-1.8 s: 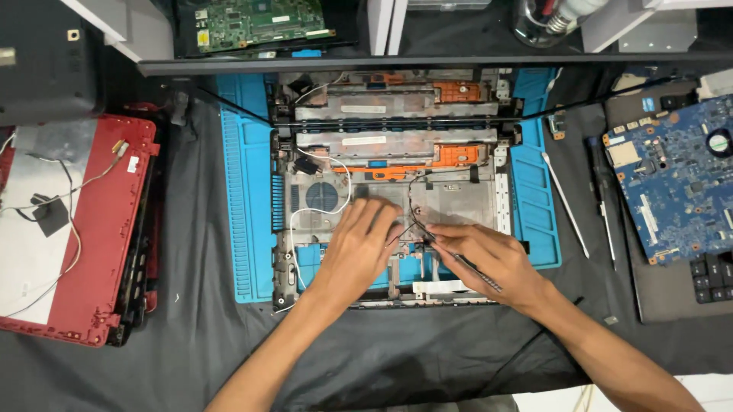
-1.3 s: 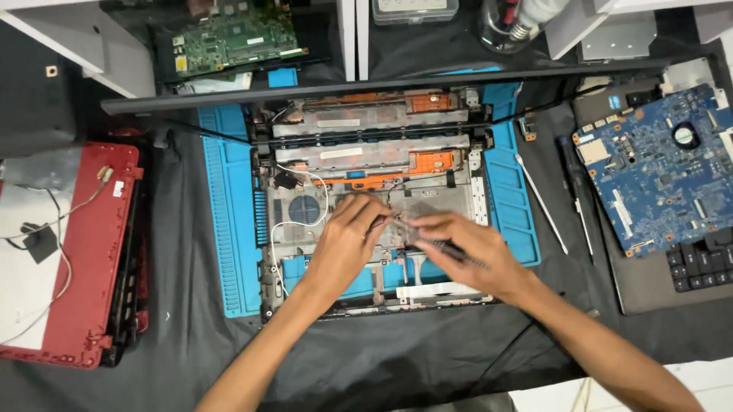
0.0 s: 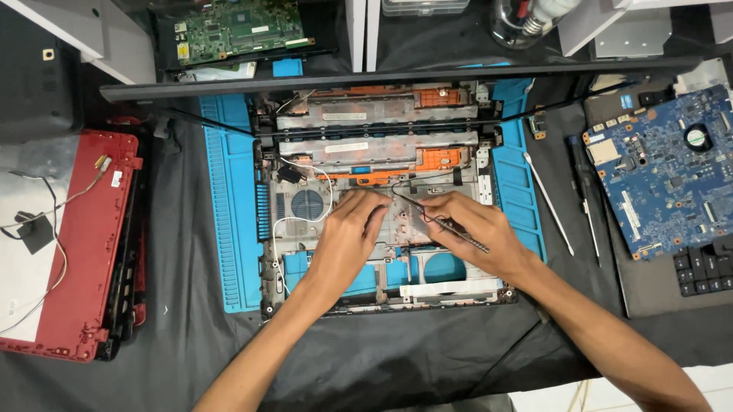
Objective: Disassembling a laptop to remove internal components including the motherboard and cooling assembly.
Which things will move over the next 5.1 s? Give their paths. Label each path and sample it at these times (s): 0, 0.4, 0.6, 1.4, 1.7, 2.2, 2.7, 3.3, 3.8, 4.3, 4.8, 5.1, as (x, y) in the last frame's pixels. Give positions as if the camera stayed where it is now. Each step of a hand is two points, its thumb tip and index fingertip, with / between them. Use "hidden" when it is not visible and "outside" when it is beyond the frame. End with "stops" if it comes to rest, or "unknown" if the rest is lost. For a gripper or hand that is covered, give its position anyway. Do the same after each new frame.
metal tweezers: (456, 231) (451, 234) (468, 187) (508, 174) (510, 170) (538, 156) (547, 149) (534, 157) (532, 156) (535, 155) (532, 167) (524, 170)
thin black antenna cable: (396, 197) (392, 208) (404, 182) (419, 174) (424, 182) (440, 216) (445, 218) (445, 198) (451, 186) (463, 159) stops
left hand: (384, 212)/(384, 202) (390, 213)/(392, 189) (395, 200)/(392, 188) (401, 185)/(403, 174) (421, 208)/(424, 174) (446, 183)/(445, 179) (458, 184)/(455, 183) (457, 158)/(454, 153) (464, 158)/(460, 153) (459, 164)/(459, 158) stops
right hand: (426, 230)/(430, 214) (428, 233)/(428, 217) (458, 205)/(459, 190) (481, 181)/(489, 170) (483, 177)/(490, 170) (502, 168)/(515, 157) (515, 155)/(531, 146) (503, 166)/(517, 153) (500, 163)/(514, 154) (507, 161)/(520, 153) (502, 164)/(517, 161) (500, 164)/(513, 162)

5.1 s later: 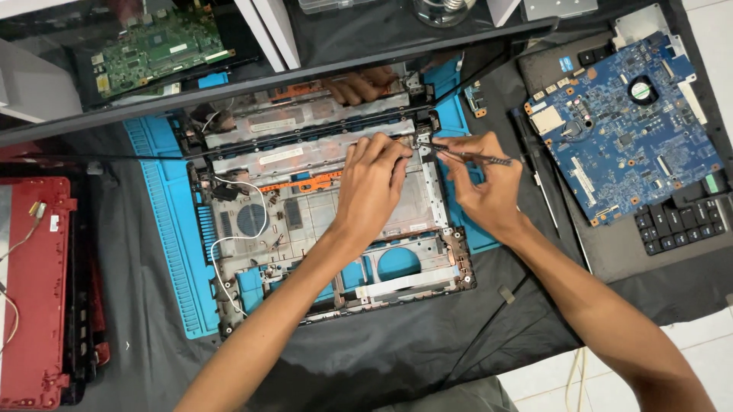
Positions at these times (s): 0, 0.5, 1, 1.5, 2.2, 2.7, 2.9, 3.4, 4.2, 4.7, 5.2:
metal tweezers: (470, 156) (480, 152) (484, 156) (474, 155) (472, 158) (482, 153) (481, 154) (490, 155) (472, 187) stops
black screwdriver with blue cap: (531, 162) (531, 162) (531, 162) (531, 162) (531, 162) (531, 162) (531, 162) (531, 162) (531, 162) (540, 147) (572, 111)
thin black antenna cable: (408, 154) (414, 158) (419, 153) (401, 148) (402, 142) (416, 136) (408, 128) (402, 123) (412, 206) (393, 221) (372, 224)
left hand: (406, 162)/(406, 155) (421, 161)/(414, 151) (419, 158)/(416, 148) (409, 152)/(405, 147) (410, 150)/(407, 146) (424, 141)/(415, 141) (417, 136)/(409, 138) (415, 126)/(408, 123) (383, 262)/(409, 239) (354, 295)/(388, 265) (375, 361)/(359, 263)
right hand: (446, 153)/(457, 149) (451, 153)/(466, 149) (451, 159)/(467, 148) (446, 159)/(456, 149) (442, 162)/(453, 151) (452, 154)/(462, 149) (452, 155)/(461, 148) (459, 154)/(474, 143) (471, 190)/(484, 164) (532, 159)/(546, 138) (567, 128)/(578, 119)

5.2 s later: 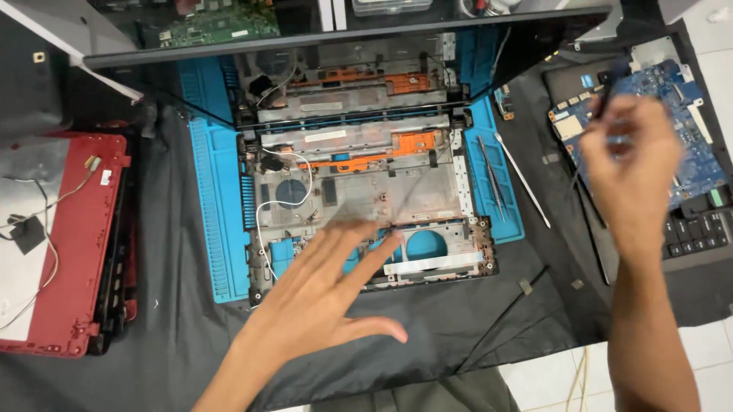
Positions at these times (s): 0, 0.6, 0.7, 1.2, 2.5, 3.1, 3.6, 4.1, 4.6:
black screwdriver with blue cap: (600, 109) (477, 246) (478, 250) (466, 258) (552, 72) (537, 83) (537, 78) (546, 85) (544, 82)
black laptop screen panel: (349, 77) (349, 77) (351, 80) (335, 51) (358, 76) (357, 72) stops
left hand: (402, 328)/(395, 231) (501, 74)/(549, 20) (500, 61)/(545, 2) (480, 5)/outside (493, 45)/outside (484, 52)/outside (485, 54)/outside (502, 47)/(528, 23) (499, 54)/(526, 27)
right hand: (588, 131)/(600, 123) (440, 260)/(445, 218) (438, 261)/(442, 220) (441, 268)/(440, 228) (544, 82)/(601, 55) (526, 93)/(581, 71) (526, 81)/(571, 65) (524, 91)/(568, 71) (530, 81)/(573, 62)

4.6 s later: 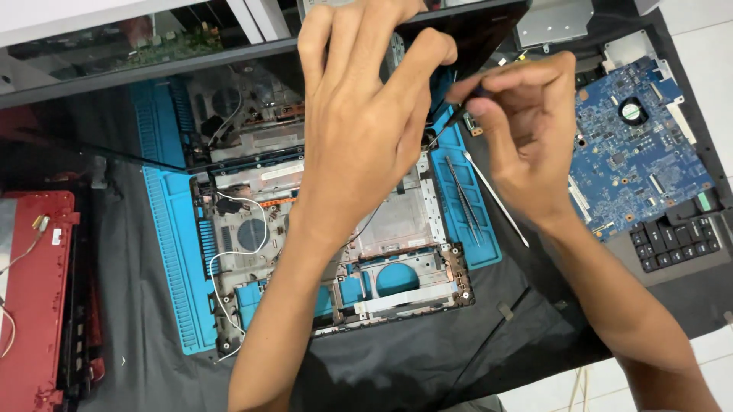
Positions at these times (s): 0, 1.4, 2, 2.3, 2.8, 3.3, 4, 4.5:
black screwdriver with blue cap: (460, 111) (607, 42) (518, 141) (528, 138) (486, 77) (466, 71) (529, 108) (468, 101)
black laptop screen panel: (292, 97) (288, 91) (295, 88) (302, 89) (316, 86) (322, 80) (304, 87) (298, 93)
left hand: (422, 79)/(439, 53) (402, 109)/(416, 87) (458, 122)/(433, 115) (463, 131)/(455, 113) (451, 111)/(439, 86) (446, 104)/(435, 86) (438, 102)/(437, 79) (436, 102)/(438, 78)
right hand: (467, 100)/(506, 79) (672, 47)/(662, 35) (450, 129)/(480, 111) (468, 113)/(487, 112) (462, 84)/(467, 78) (457, 72)/(467, 66) (534, 104)/(592, 60) (476, 101)/(520, 68)

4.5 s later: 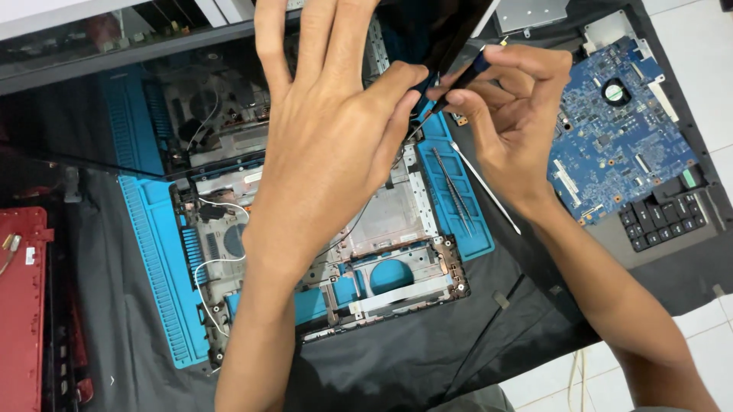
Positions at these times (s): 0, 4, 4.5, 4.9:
black screwdriver with blue cap: (450, 93) (434, 79) stops
black laptop screen panel: (269, 92) (249, 95) (259, 93) (258, 90)
left hand: (416, 95)/(417, 70) (434, 87)/(420, 49) (434, 83)/(424, 49) (449, 83)/(408, 78)

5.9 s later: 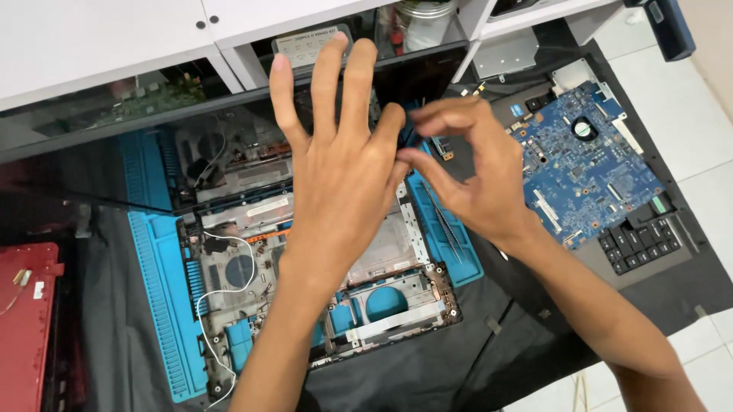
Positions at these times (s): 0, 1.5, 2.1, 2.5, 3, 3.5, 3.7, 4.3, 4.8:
black screwdriver with blue cap: (410, 135) (432, 143) (425, 137) (542, 74) (571, 91) (459, 168) (466, 170) (461, 130) (458, 110)
black laptop screen panel: (269, 140) (270, 141) (269, 143) (268, 142) (275, 142) (273, 145) (274, 145) (285, 143) (271, 146)
left hand: (400, 157)/(388, 123) (400, 158)/(385, 131) (387, 140)/(379, 132) (375, 141)/(369, 153) (398, 142)/(382, 150) (406, 149)/(390, 151) (394, 151)/(394, 152) (378, 145)/(401, 134) (375, 151)/(398, 135)
right hand: (408, 147)/(428, 120) (427, 155)/(458, 128) (423, 151)/(455, 118) (579, 74)/(645, 37) (578, 74)/(639, 30) (412, 156)/(423, 143) (421, 147)/(430, 140) (423, 113)/(428, 105) (455, 122)/(461, 119)

